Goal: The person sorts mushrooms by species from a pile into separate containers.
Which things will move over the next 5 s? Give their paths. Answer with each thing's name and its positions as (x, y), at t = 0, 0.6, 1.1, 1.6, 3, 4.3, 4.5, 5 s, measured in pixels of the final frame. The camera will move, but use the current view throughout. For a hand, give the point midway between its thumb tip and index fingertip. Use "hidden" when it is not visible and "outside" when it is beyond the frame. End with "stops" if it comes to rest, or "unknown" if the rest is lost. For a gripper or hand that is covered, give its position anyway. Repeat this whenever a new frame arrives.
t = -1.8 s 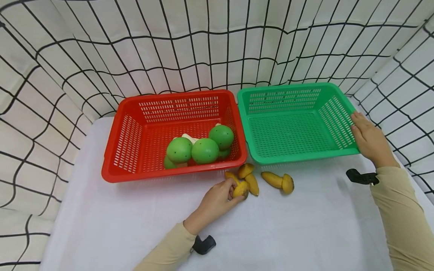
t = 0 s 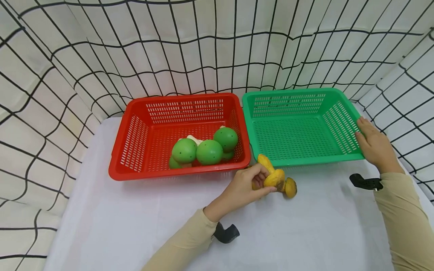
yellow-brown toy mushroom: (271, 172) (277, 151) (278, 140) (287, 143) (283, 152) (275, 154) stops
left hand: (262, 184) (266, 161) (270, 149) (279, 148) (277, 151) (239, 188) (242, 186) (245, 185)

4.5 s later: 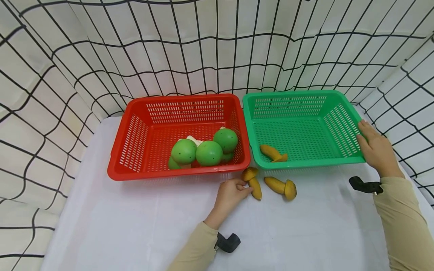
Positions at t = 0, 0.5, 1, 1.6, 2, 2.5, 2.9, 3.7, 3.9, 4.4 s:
yellow-brown toy mushroom: (254, 183) (256, 182) (256, 186) (261, 189) (264, 190) (266, 174) (272, 154) (277, 141) (278, 138) (284, 139)
left hand: (241, 187) (244, 186) (242, 191) (248, 193) (250, 194) (253, 180) (258, 160) (265, 146) (265, 144) (271, 143)

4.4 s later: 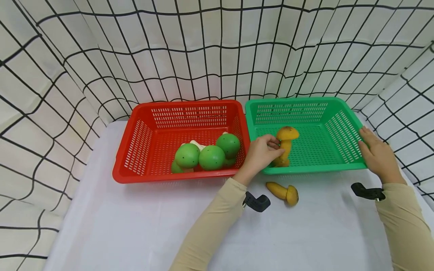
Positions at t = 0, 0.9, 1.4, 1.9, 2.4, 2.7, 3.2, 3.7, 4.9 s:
yellow-brown toy mushroom: (285, 143) (286, 146) (287, 157) (283, 161) stops
left hand: (273, 147) (272, 149) (271, 150) (271, 149) (276, 151) (280, 159) (278, 192) (269, 191) (267, 195)

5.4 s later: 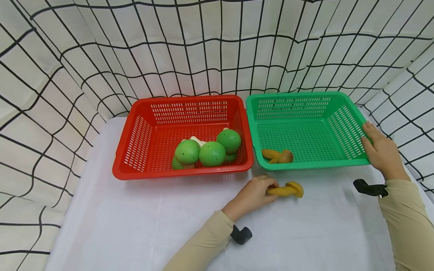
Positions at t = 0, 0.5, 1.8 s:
yellow-brown toy mushroom: (286, 191) (289, 193) (288, 154)
left hand: (269, 192) (271, 194) (271, 159)

